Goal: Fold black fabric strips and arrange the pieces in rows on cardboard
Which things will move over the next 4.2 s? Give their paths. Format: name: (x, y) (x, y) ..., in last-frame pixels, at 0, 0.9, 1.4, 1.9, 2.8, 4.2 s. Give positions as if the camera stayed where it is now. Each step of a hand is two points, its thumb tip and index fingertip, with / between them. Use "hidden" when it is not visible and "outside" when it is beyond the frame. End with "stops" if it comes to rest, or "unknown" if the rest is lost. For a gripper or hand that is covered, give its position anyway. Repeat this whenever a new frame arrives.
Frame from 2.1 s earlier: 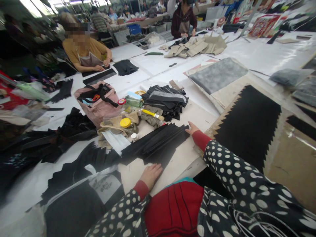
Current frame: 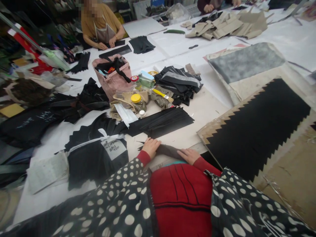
stack of black fabric strips: (168, 151) (166, 156) hidden hidden (269, 203) outside
left hand: (155, 149)/(161, 142) (149, 158)/(153, 157) (166, 135)/(169, 128) (165, 155)/(167, 152) (287, 201)/(271, 198) outside
right hand: (184, 158)/(177, 152) (183, 158)/(182, 157) unknown

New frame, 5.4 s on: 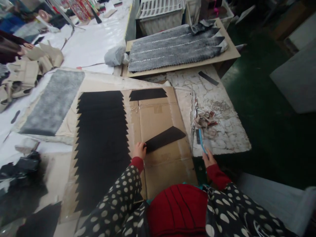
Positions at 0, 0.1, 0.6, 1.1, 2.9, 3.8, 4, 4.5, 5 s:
blue hand brush: (183, 144) (181, 144) (201, 134) hidden (198, 140) (163, 169) (194, 142) (199, 133) (198, 134)
left hand: (145, 148)/(146, 146) (145, 148)/(147, 147) (145, 148)/(147, 147) (146, 148)/(147, 147) (179, 176)/(183, 172) (160, 144)/(160, 144) (152, 146)/(153, 140) (150, 148)/(151, 142) (155, 144)/(158, 143)

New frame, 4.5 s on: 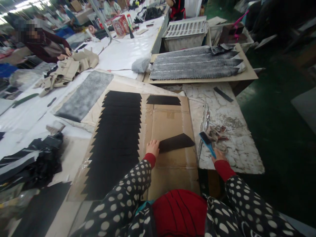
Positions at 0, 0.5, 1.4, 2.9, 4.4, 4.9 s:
black fabric strip: hidden (175, 142) (164, 106) stops
left hand: (158, 149)/(160, 143) (164, 145)/(167, 144) (148, 105)/(146, 101) (148, 110)/(148, 108) (156, 149)/(156, 146) (156, 148)/(156, 146)
right hand: (212, 156)/(212, 148) (184, 147)/(181, 143) (180, 107)/(180, 110) (185, 115)/(186, 114) unknown

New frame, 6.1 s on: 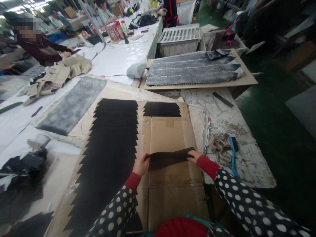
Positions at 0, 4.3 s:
stack of black fabric strips: (170, 161) (176, 157)
black fabric strip: (170, 155) (162, 118)
left hand: (149, 158)/(151, 158) (157, 153)/(159, 150)

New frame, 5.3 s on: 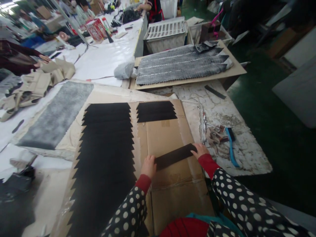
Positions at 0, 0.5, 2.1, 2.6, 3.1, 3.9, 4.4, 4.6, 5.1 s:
blue hand brush: (231, 145) (231, 145) (231, 145) (230, 145) (222, 132) (210, 125) (204, 121) (207, 128) (235, 135)
black fabric strip: hidden (173, 153) (157, 122) stops
left hand: (155, 165)/(156, 160) (152, 159)/(153, 159) (140, 123)/(142, 120) (140, 125)/(143, 123) (140, 126)/(143, 123) (139, 127)/(143, 123) (140, 126)/(143, 123) (140, 126)/(143, 122) (150, 151)/(151, 148)
right hand: (193, 151)/(192, 146) (191, 145)/(191, 145) (175, 121)/(179, 122) (229, 159)/(233, 153) (220, 141)/(221, 141) unknown

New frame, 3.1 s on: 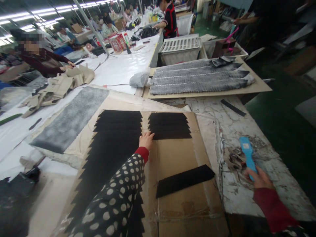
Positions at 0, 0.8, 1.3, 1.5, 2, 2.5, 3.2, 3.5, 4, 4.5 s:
blue hand brush: (248, 157) (234, 146) (226, 141) (229, 149) (264, 162) (262, 173) stops
black fabric strip: hidden hidden hidden hidden hidden hidden (191, 176) (192, 177) (178, 154) (170, 140)
left hand: (152, 137)/(155, 134) (151, 138)/(155, 135) (152, 138)/(155, 134) (152, 138)/(155, 134) (162, 169)/(162, 165) (164, 187)/(165, 180) (163, 188)/(169, 179) (163, 190)/(169, 186) (154, 156)/(155, 155) (150, 142)/(150, 140)

